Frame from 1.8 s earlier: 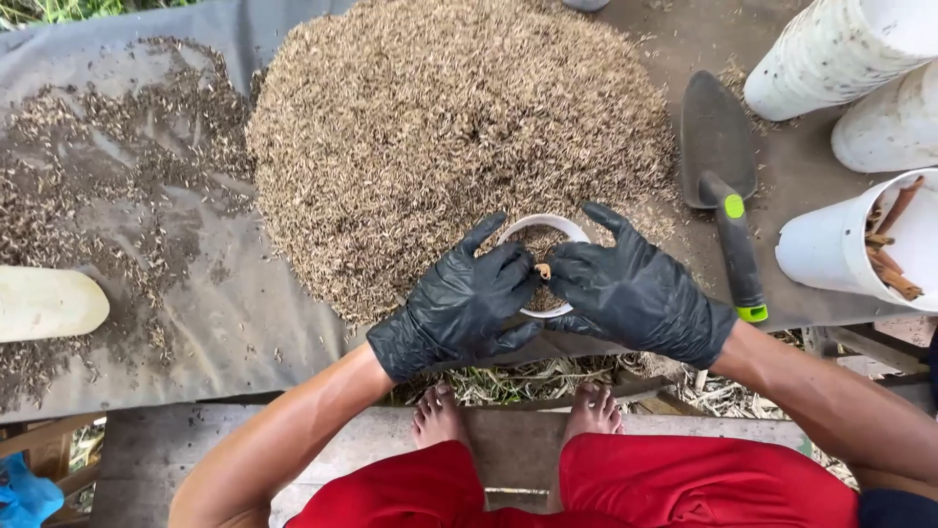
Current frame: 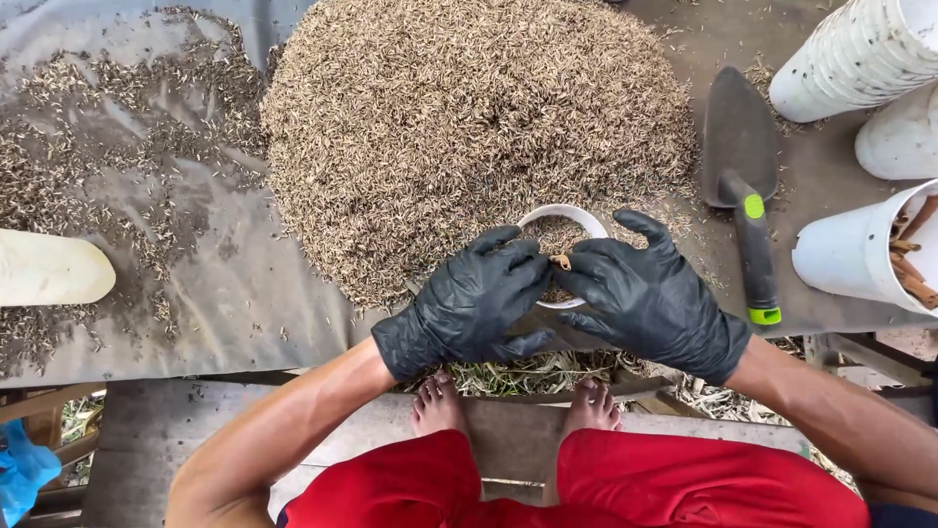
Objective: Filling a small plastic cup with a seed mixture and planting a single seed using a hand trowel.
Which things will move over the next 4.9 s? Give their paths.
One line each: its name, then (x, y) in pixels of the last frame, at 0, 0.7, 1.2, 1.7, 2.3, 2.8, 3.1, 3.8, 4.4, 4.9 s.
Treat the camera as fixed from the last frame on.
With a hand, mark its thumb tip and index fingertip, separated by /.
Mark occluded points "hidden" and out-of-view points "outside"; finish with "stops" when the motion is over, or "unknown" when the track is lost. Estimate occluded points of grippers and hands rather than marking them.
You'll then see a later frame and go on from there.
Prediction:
left hand: (554, 324)/(545, 287) (560, 335)/(543, 282) (511, 252)/(526, 244) (546, 274)/(538, 271) (505, 270)/(530, 232) (556, 303)/(541, 275) (574, 314)/(530, 297) (561, 310)/(533, 256) (561, 308)/(549, 230) (557, 315)/(565, 219)
right hand: (627, 220)/(594, 240) (568, 321)/(576, 278) (570, 288)/(576, 307) (591, 291)/(591, 294) (563, 302)/(560, 254) (602, 302)/(602, 248) (602, 255)/(581, 266) (625, 259)/(592, 247) (598, 259)/(567, 230) (579, 278)/(560, 227)

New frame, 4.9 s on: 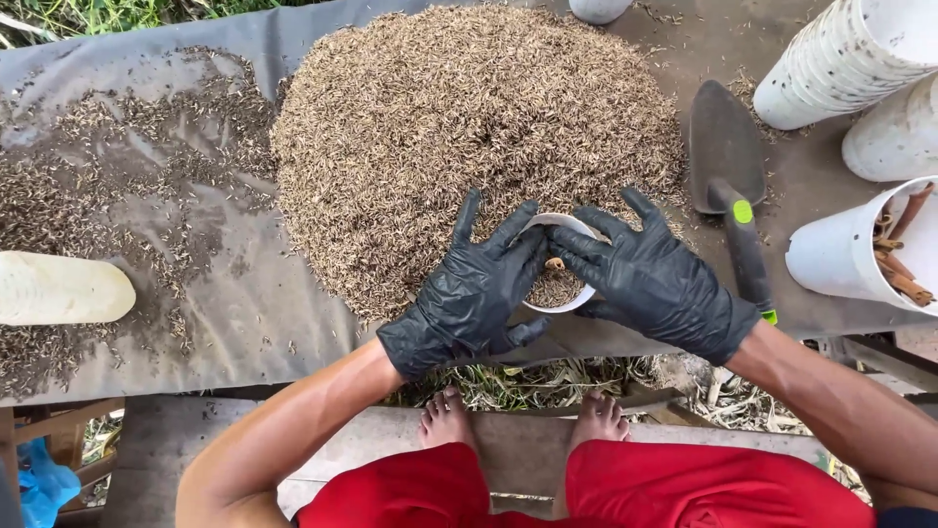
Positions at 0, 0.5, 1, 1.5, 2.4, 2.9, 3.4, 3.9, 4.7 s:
left hand: (551, 324)/(555, 232) (548, 316)/(526, 276) (541, 315)/(542, 295) (543, 313)/(525, 307) (554, 314)/(544, 294) (541, 325)/(519, 281) (534, 319)/(528, 268) (528, 310)/(532, 261) (534, 287)/(539, 255)
right hand: (572, 288)/(551, 239) (567, 311)/(567, 273) (566, 311)/(564, 292) (561, 317)/(570, 309) (564, 317)/(559, 297) (564, 314)/(571, 279) (575, 306)/(560, 272) (560, 298)/(535, 249) (568, 279)/(554, 258)

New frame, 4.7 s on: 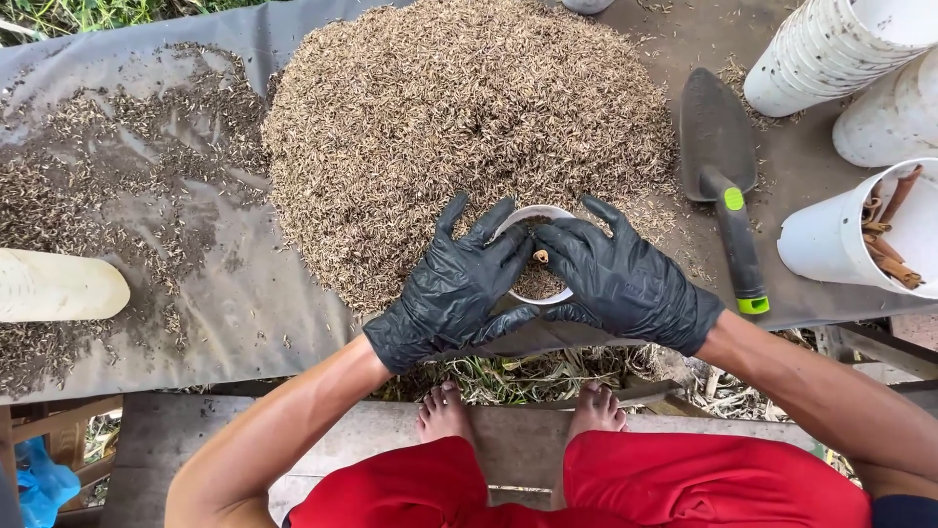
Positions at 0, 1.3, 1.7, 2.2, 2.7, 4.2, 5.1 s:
left hand: (526, 277)/(532, 246) (525, 310)/(516, 256) (527, 302)/(524, 264) (533, 314)/(530, 278) (524, 296)/(514, 282) (522, 287)/(508, 254) (524, 308)/(534, 234)
right hand: (560, 270)/(546, 249) (554, 284)/(545, 248) (558, 301)/(550, 260) (556, 312)/(540, 268) (560, 315)/(535, 266) (699, 171)/(602, 186) (624, 191)/(576, 188)

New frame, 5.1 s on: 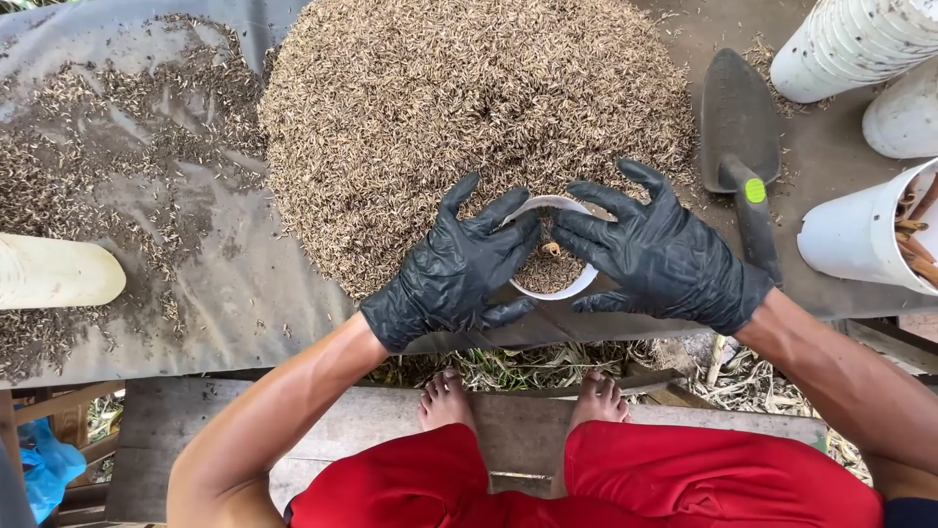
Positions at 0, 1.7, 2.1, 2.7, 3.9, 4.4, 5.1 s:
left hand: (533, 301)/(545, 224) (531, 282)/(526, 286) (534, 290)/(542, 266) (545, 303)/(540, 259) (522, 305)/(538, 246) (527, 303)/(519, 255) (523, 298)/(517, 269)
right hand: (640, 180)/(590, 176) (566, 291)/(579, 247) (566, 287)/(570, 246) (570, 309)/(572, 256) (574, 303)/(569, 230) (580, 298)/(587, 245) (562, 292)/(567, 271)

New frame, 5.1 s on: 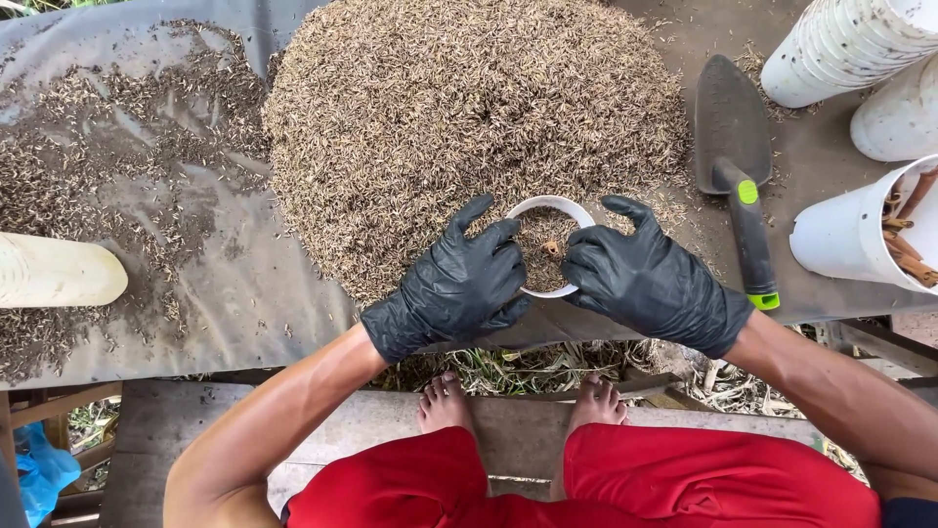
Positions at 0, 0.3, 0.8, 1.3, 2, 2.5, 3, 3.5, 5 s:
left hand: (521, 297)/(515, 269) (526, 284)/(520, 280) (533, 277)/(522, 240) (541, 296)/(527, 284) (547, 300)/(529, 289) (550, 291)/(531, 285) (543, 301)/(535, 268) (544, 307)/(537, 267) (510, 297)/(540, 303)
right hand: (560, 290)/(564, 270) (574, 278)/(579, 298) (569, 278)/(566, 281) (557, 304)/(558, 269) (554, 296)/(556, 280) (560, 291)/(566, 276) (562, 319)/(570, 267) (557, 325)/(559, 267) (568, 381)/(579, 306)

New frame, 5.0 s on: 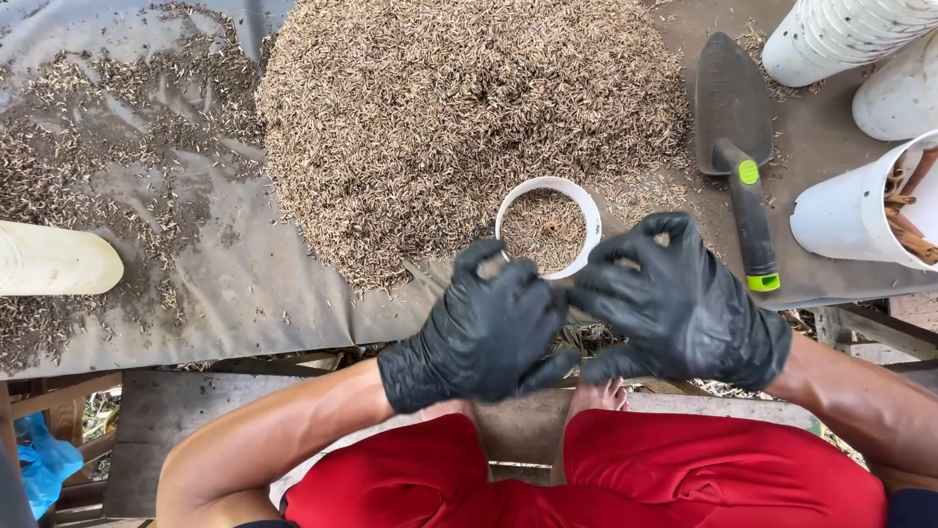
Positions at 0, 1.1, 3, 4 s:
left hand: (507, 280)/(538, 286) (544, 279)/(532, 267) (518, 284)/(518, 220) (499, 219)/(537, 210)
right hand: (566, 364)/(577, 288) (561, 295)/(553, 267) (570, 287)/(552, 210) (547, 278)/(552, 249)

